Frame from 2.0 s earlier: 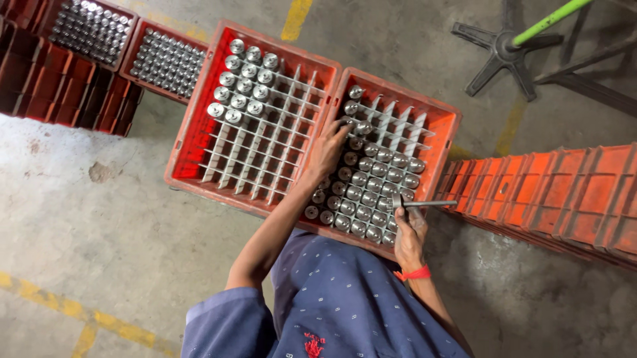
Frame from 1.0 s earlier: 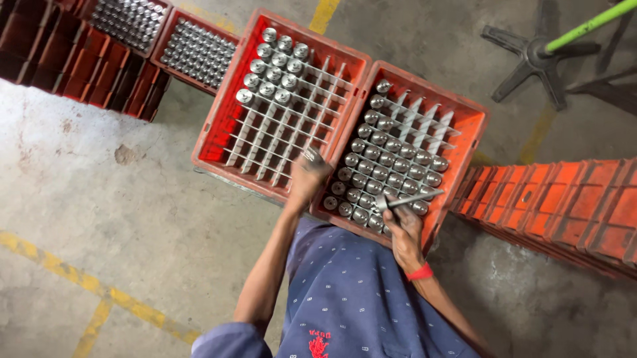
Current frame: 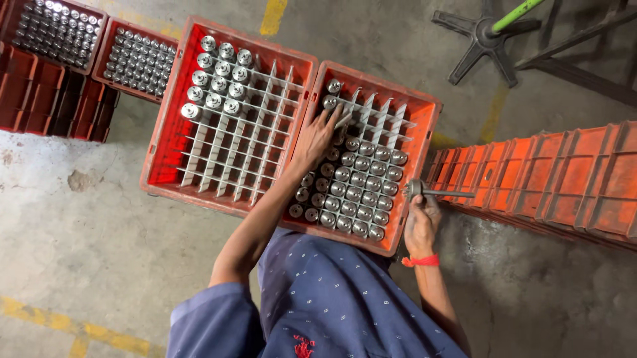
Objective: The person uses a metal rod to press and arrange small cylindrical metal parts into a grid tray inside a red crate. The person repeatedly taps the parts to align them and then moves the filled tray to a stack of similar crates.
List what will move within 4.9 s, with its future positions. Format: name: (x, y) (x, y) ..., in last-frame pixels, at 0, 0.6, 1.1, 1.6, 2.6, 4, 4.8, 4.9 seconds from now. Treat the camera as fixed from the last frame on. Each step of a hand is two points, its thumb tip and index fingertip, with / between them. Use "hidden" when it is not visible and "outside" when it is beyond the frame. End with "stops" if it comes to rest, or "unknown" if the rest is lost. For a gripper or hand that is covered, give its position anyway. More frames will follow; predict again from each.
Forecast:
metal rod tool with round pinned head: (432, 192) (409, 207) (395, 207) (366, 198) (403, 201) (370, 197) (416, 198) (411, 200)
shiny metal cylinder: (189, 111) (189, 110) (180, 136) (331, 215) (350, 92) stops
shiny metal cylinder: (231, 106) (231, 106) (231, 106) (231, 106) (231, 106) (335, 206) (353, 132) (356, 133)
left hand: (329, 127)/(342, 100) (210, 119)/(200, 96) (205, 137)/(186, 130) (337, 225)/(334, 209) (337, 109)/(351, 88) (333, 216)/(334, 198) (329, 141)/(361, 123) (339, 137)/(363, 122)
right hand: (413, 197)/(415, 186) (393, 216)/(394, 205) (378, 218)/(380, 201) (349, 216)/(349, 193) (384, 209)/(386, 196) (348, 212)/(355, 189) (400, 203)/(401, 192) (395, 205)/(395, 196)

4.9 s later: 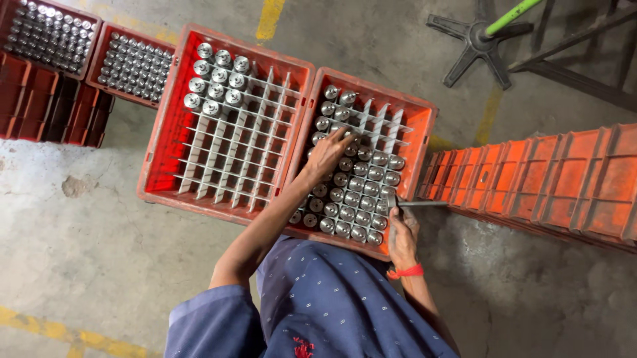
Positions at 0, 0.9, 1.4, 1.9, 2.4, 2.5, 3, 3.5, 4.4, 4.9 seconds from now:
metal rod tool with round pinned head: (408, 203) (398, 215) (372, 201) (379, 202) (405, 202) (399, 203) (402, 208) (376, 206) (372, 223) (416, 196)
shiny metal cylinder: (211, 107) (194, 116) (337, 213) (342, 217) (354, 120) (356, 122) (365, 122) stops
shiny metal cylinder: (192, 100) (192, 100) (192, 100) (192, 100) (192, 100) (192, 100) (193, 100) (219, 159) (335, 232) (330, 173)
left hand: (335, 142)/(359, 126) (214, 123)/(190, 105) (340, 225)/(337, 211) (351, 232)/(344, 210) (339, 128)/(363, 112) (332, 123)/(347, 105) (200, 104)/(184, 87) (229, 149)/(241, 148) (333, 241)/(332, 227) (334, 183)/(325, 165)
right hand: (392, 208)/(392, 200) (382, 224)/(382, 210) (354, 218)/(358, 195) (366, 215)/(367, 197) (388, 206)/(389, 195) (383, 209)/(384, 197) (386, 216)/(386, 203) (363, 221)/(363, 203) (351, 241)/(357, 213) (404, 203)/(399, 195)

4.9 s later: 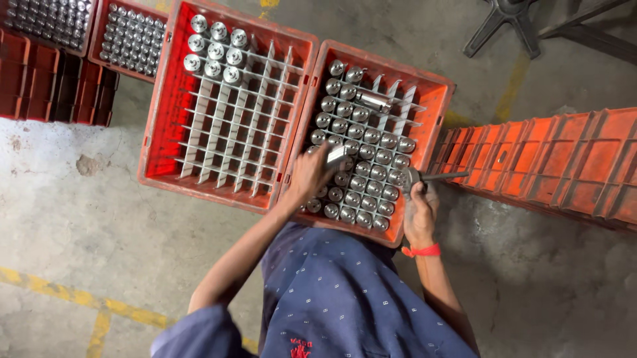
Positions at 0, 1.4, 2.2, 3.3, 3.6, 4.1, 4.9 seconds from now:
metal rod tool with round pinned head: (428, 178) (432, 113) (432, 218) (428, 216) (395, 219) (387, 228) (378, 232)
shiny metal cylinder: (336, 154) (371, 79) stops
shiny metal cylinder: (231, 75) (231, 75) (231, 75) (231, 75) (231, 75) (226, 77) (335, 240)
left hand: (341, 163)/(332, 144) (280, 218)/(275, 211) (311, 187)/(327, 180) (250, 107)/(234, 88) (234, 77)/(225, 48) (246, 78)/(229, 61) (340, 245)/(340, 228)
right hand: (415, 185)/(410, 176) (419, 111)/(417, 110) (397, 226)/(409, 225) (447, 227)/(427, 194) (384, 230)/(381, 200) (369, 234)/(372, 209) (353, 254)/(359, 217)

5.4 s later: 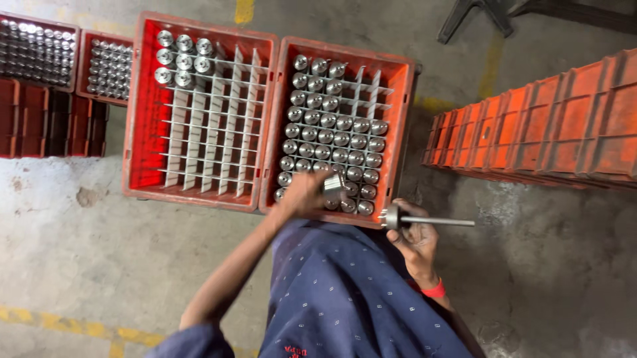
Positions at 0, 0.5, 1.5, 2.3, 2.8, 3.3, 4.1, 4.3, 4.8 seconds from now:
metal rod tool with round pinned head: (416, 219) (411, 227) (380, 220) (378, 210) (439, 208) (402, 207) (370, 198) (355, 191) (378, 212)
shiny metal cylinder: (333, 185) (345, 108) (338, 106) stops
shiny metal cylinder: (183, 79) (183, 79) (179, 115) (341, 223) (363, 109) stops
shiny metal cylinder: (163, 76) (163, 76) (163, 76) (163, 76) (163, 76) (163, 76) (192, 140) (296, 192) (335, 214)
left hand: (346, 193)/(339, 167) (332, 122)/(346, 105) (216, 124)/(189, 109) (347, 234)/(348, 215) (367, 114)/(377, 96) (226, 113)/(206, 87) (237, 144)/(230, 125) (313, 196)/(305, 186) (338, 222)/(336, 206)
right hand: (389, 232)/(400, 204) (386, 236)/(398, 212) (357, 235)/(365, 209) (361, 233)/(364, 201) (413, 212)/(426, 194) (402, 217)/(400, 202) (352, 208)/(352, 193) (336, 208)/(341, 185) (356, 226)/(365, 201)

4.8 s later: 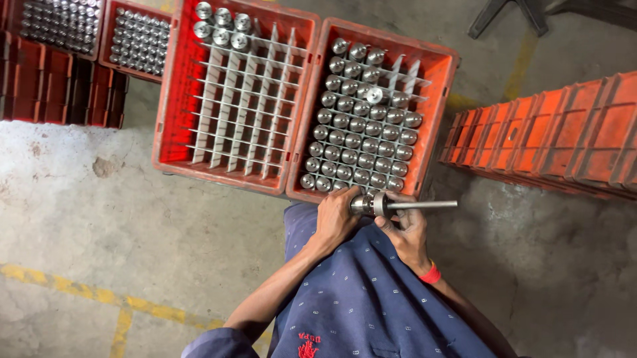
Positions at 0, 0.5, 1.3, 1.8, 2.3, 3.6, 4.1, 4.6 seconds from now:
metal rod tool with round pinned head: (402, 205) (412, 217) (454, 216) (436, 211) (421, 216) (460, 193) (452, 204) (442, 199)
shiny metal cylinder: (375, 94) (375, 94) (375, 94) (375, 94) (375, 94) (375, 94) (384, 77) (383, 94)
shiny metal cylinder: (360, 204) (378, 212) (416, 98) stops
shiny metal cylinder: (239, 41) (239, 41) (239, 41) (243, 40) (217, 47) (382, 149) (392, 63) (387, 77)
left hand: (359, 212)/(359, 196) (376, 222)/(380, 201) (400, 102)/(420, 84) (250, 56)/(237, 27) (241, 64)/(219, 47) (385, 165)/(380, 134) (387, 75)/(393, 60) (342, 80)/(336, 64)
right hand: (378, 218)/(389, 194) (386, 228)/(397, 204) (430, 216)/(440, 202) (413, 214)/(422, 200) (400, 217)/(406, 204) (434, 198)/(446, 179) (432, 204)/(441, 189) (421, 202)/(429, 187)

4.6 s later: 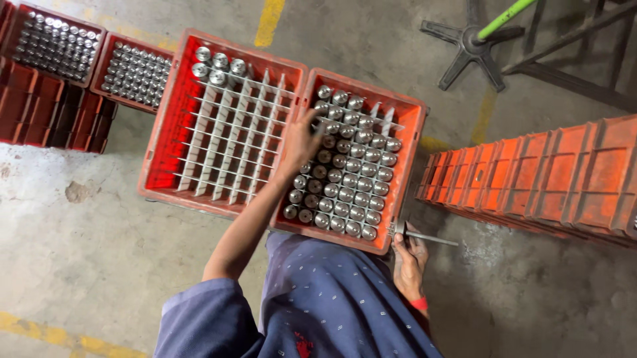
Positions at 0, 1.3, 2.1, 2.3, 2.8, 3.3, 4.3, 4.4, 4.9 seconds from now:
metal rod tool with round pinned head: (417, 235) (370, 217) (391, 230) (387, 232) (395, 228) (436, 236) (391, 238) (392, 240) (360, 218)
shiny metal cylinder: (238, 67) (313, 219) (351, 234) (353, 235) (362, 234) (365, 105) (371, 108) stops
shiny metal cylinder: (217, 77) (217, 77) (217, 77) (217, 77) (217, 77) (217, 77) (219, 79) (203, 84) (312, 228)
left hand: (326, 123)/(321, 108) (322, 225)/(319, 210) (350, 242)/(351, 229) (353, 245)/(355, 228) (364, 250)/(362, 227) (358, 106)/(373, 91) (237, 83)/(219, 66) (221, 92)/(203, 72) (318, 238)/(315, 223)
right hand: (398, 237)/(404, 223) (348, 231)/(356, 211) (370, 241)/(377, 222) (364, 246)/(372, 226) (377, 244)/(382, 224) (414, 239)/(424, 226) (372, 243)/(379, 228) (374, 244)/(381, 231) (341, 235)/(345, 216)

